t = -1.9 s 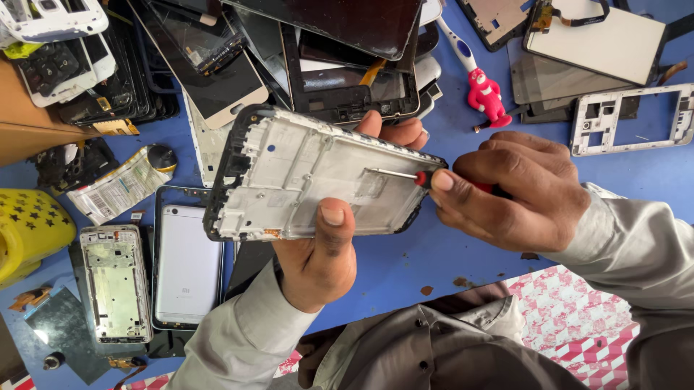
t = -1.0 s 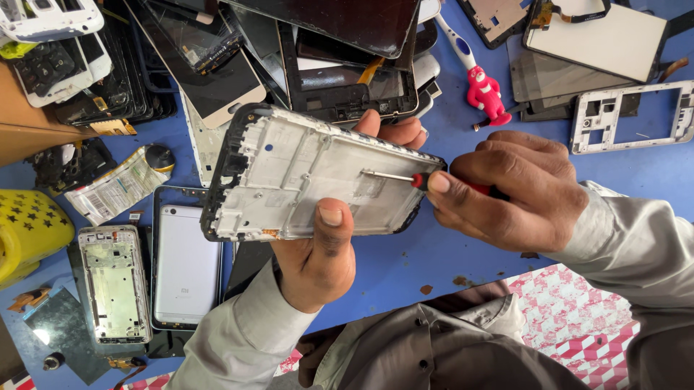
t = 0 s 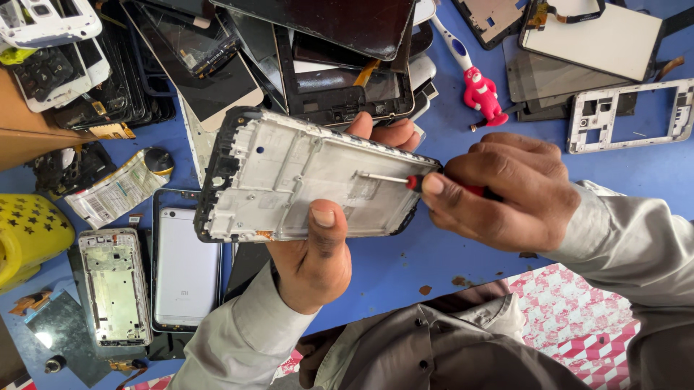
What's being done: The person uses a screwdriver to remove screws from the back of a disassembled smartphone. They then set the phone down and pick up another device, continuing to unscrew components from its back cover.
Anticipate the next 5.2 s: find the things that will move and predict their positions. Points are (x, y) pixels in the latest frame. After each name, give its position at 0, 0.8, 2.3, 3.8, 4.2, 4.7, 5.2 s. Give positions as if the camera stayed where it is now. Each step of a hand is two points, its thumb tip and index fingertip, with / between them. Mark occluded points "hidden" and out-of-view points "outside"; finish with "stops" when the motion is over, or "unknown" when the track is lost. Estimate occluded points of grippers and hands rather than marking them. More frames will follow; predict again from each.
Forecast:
white phone midframe with black edges: (309, 179) (310, 185) hidden (357, 151) (359, 147) (364, 153) (364, 157)
red and black screwdriver: (428, 185) (426, 180) hidden (433, 156) (443, 152) (444, 161) (445, 158)
left hand: (330, 214)/(356, 120) (324, 214)/(349, 131) (429, 161)/(370, 90) (306, 247)/(334, 114) (284, 221)/(322, 118) (271, 229)/(335, 127) (273, 237)/(332, 125)
right hand: (414, 191)/(425, 182) (415, 182)/(426, 176) (448, 207)/(440, 178) (427, 162)/(430, 146) (442, 150)/(445, 138) (438, 159)/(440, 150) (443, 154)/(447, 142)

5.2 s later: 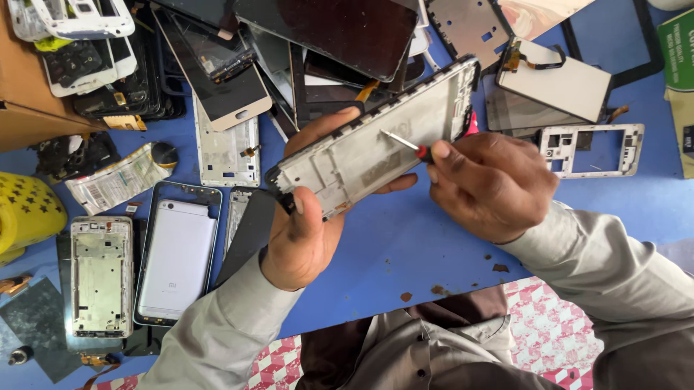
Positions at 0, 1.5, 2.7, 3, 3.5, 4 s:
white phone midframe with black edges: (374, 143) (420, 137) (442, 224) (415, 239) (399, 251) (408, 248)
red and black screwdriver: (437, 158) (447, 170) (510, 41) (525, 11) outside (481, 25)
left hand: (297, 197)/(346, 121) (291, 218)/(347, 135) (375, 250)/(373, 197) (416, 234)/(408, 214) (406, 238)/(384, 225) (395, 220)/(383, 218)
right hand: (434, 158)/(440, 141) (444, 175)/(448, 165) (544, 78)/(540, 58) (528, 44)/(509, 16) (499, 42)/(483, 15) (492, 21)/(488, 6)

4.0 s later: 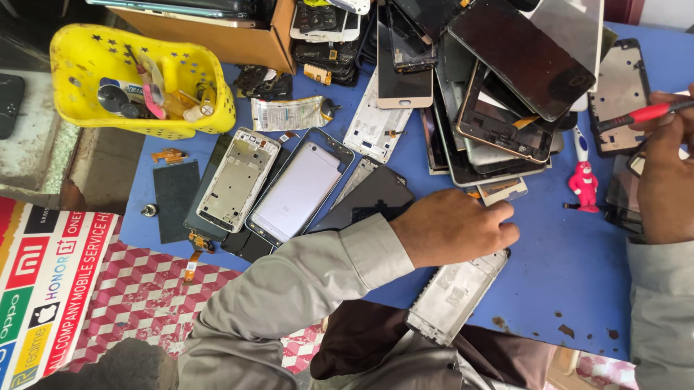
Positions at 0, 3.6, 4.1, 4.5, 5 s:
white phone midframe with black edges: (460, 288) (445, 292) stops
red and black screwdriver: (651, 113) hidden hidden hidden (638, 171)

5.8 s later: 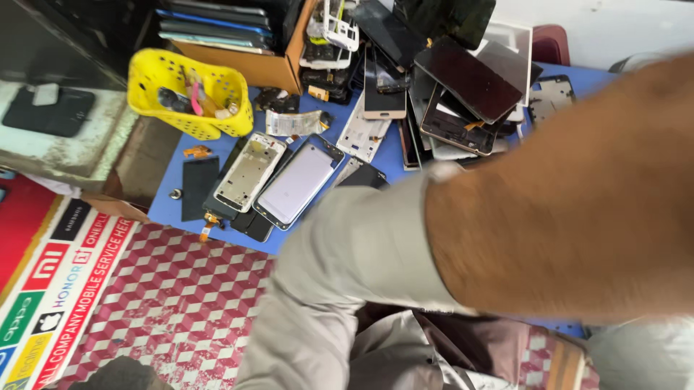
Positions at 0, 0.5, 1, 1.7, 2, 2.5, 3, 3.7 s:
red and black screwdriver: (578, 141) (589, 153) (598, 151) (606, 141) (604, 137) (605, 132) (609, 136) (599, 137)
right hand: (564, 131)/(565, 130) (577, 138)/(573, 143) (587, 140)/(580, 140) (592, 128)/(587, 129) (591, 122)/(583, 124) (591, 119)/(583, 121) (595, 119)/(586, 121) (584, 127)/(579, 132)

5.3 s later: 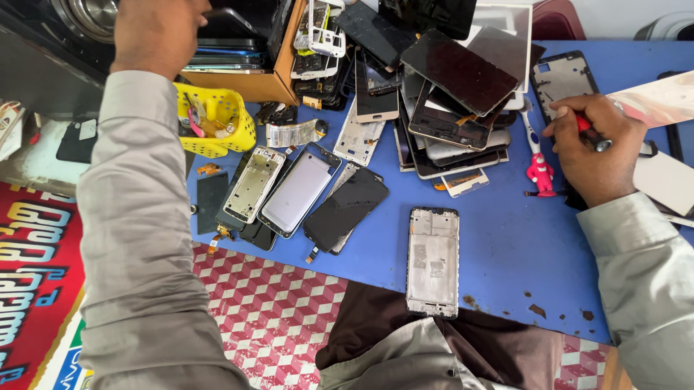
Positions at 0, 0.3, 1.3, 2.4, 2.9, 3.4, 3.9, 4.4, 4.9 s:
red and black screwdriver: (580, 122) (581, 123) (606, 100) (593, 83) (479, 143) (488, 139) (471, 142) (484, 145) (472, 131)
dark grey phone chassis with orange flex cables: hidden hidden (512, 126) (477, 117) (466, 92) (462, 91) (463, 97) (457, 95) (449, 105)
right hand: (562, 112)/(557, 117) (563, 112)/(558, 116) (588, 98)/(571, 99) (536, 119)/(532, 92) (476, 155)/(482, 136) (479, 147)/(486, 138) (467, 140)/(465, 133) (480, 148)/(481, 145) (461, 135)/(464, 123)

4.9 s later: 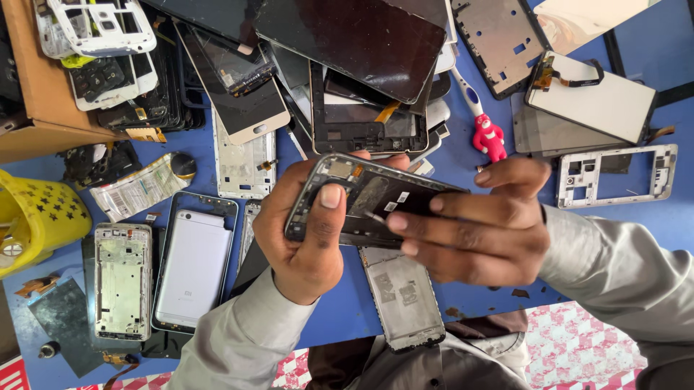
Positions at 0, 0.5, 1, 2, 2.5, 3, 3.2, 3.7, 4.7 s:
red and black screwdriver: (423, 243) (440, 224) (399, 244) (409, 242) (418, 230) (412, 233) (412, 234) (415, 230) (422, 219)
dark grey phone chassis with orange flex cables: (375, 204) (365, 202) (351, 214) (328, 218) (336, 205) (338, 202) (341, 204) (336, 201) (332, 199)
left hand: (331, 189)/(354, 169) (299, 241)/(369, 127) (243, 305)/(367, 138) (257, 223)/(345, 154) (304, 182)/(340, 155) (303, 176)/(338, 150) (305, 176)/(337, 147) (300, 174)/(335, 143) (299, 170)/(333, 145)
right hand: (407, 241)/(410, 241) (427, 226)/(430, 214) (404, 240)/(398, 241) (406, 234)/(397, 235) (417, 221)/(401, 224) (408, 228)/(399, 225) (413, 224)/(401, 222) (416, 224)/(402, 222) (414, 218)/(400, 217)

